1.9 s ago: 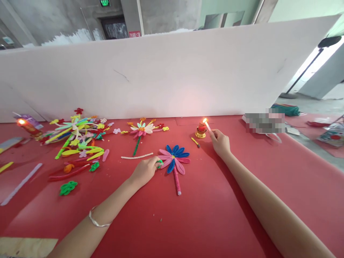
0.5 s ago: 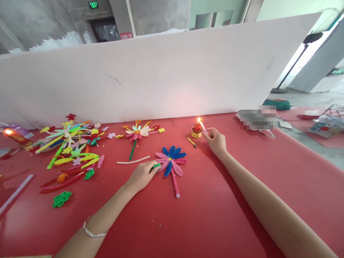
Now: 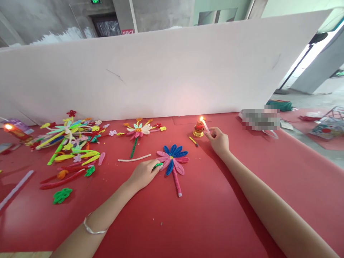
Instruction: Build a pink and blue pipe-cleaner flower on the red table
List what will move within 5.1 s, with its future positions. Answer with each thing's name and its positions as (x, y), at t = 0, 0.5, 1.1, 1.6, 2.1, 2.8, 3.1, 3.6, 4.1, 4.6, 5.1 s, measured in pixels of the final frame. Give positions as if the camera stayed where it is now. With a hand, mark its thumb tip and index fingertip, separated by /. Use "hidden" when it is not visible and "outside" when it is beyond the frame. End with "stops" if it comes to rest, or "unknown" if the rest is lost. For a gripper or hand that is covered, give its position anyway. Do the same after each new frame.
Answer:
translucent glue stick: (205, 126) (206, 125) (207, 126) (207, 126) (208, 125) (207, 125) (208, 126) (207, 126) (208, 126) (208, 128) (194, 137)
left hand: (160, 166)/(162, 168) (160, 167)/(163, 166) (160, 167)/(163, 166) (160, 167)/(162, 166) (160, 167)/(162, 167) (161, 167)/(163, 166) (160, 167)/(162, 167) (161, 167)/(163, 167) (161, 167)/(163, 167) (160, 168)/(162, 167) (160, 163)/(162, 161)
right hand: (206, 132)/(208, 133) (207, 131)/(209, 131) (209, 132)/(208, 133) (211, 132)/(210, 133) (213, 131)/(211, 132) (213, 131)/(211, 131) (213, 131)/(210, 132) (213, 131)/(210, 131) (213, 131)/(210, 131) (213, 132)/(211, 134) (202, 137)/(200, 144)

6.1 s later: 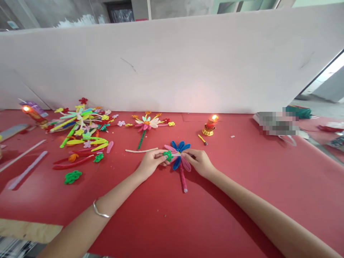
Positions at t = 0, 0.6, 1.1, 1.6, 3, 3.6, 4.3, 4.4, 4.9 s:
translucent glue stick: (177, 155) (178, 156) (177, 156) (178, 156) (197, 136) (196, 136) (195, 137) (196, 136) (190, 138)
small green pipe-cleaner flower: (168, 156) (171, 159) (171, 158) (171, 158) (179, 149) (181, 151) stops
left hand: (169, 157)/(171, 153) (170, 159)/(174, 154) (171, 159)/(172, 156) (171, 159)/(172, 157) (176, 152)/(181, 150) (178, 153)/(182, 152) (179, 158)/(180, 153) stops
right hand: (183, 154)/(181, 157) (182, 155)/(179, 157) (182, 156)/(179, 156) (182, 157)/(180, 157) (200, 138)/(201, 142) (199, 139)/(200, 143) (197, 139)/(198, 142) (198, 139)/(198, 142) (196, 139)/(191, 144)

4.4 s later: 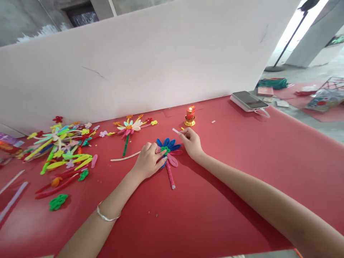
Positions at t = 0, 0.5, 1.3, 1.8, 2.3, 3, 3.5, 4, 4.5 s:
translucent glue stick: (177, 132) (172, 135) (171, 138) (171, 139) (168, 142) (169, 143) (168, 141) (167, 144) (167, 146)
right hand: (179, 134)/(180, 137) (178, 134)/(175, 140) (173, 139)/(174, 141) (174, 139)/(175, 145) (172, 142)/(173, 145) (173, 146)/(174, 145) (172, 146)/(172, 146) (172, 147)/(175, 147) (172, 145)/(175, 152)

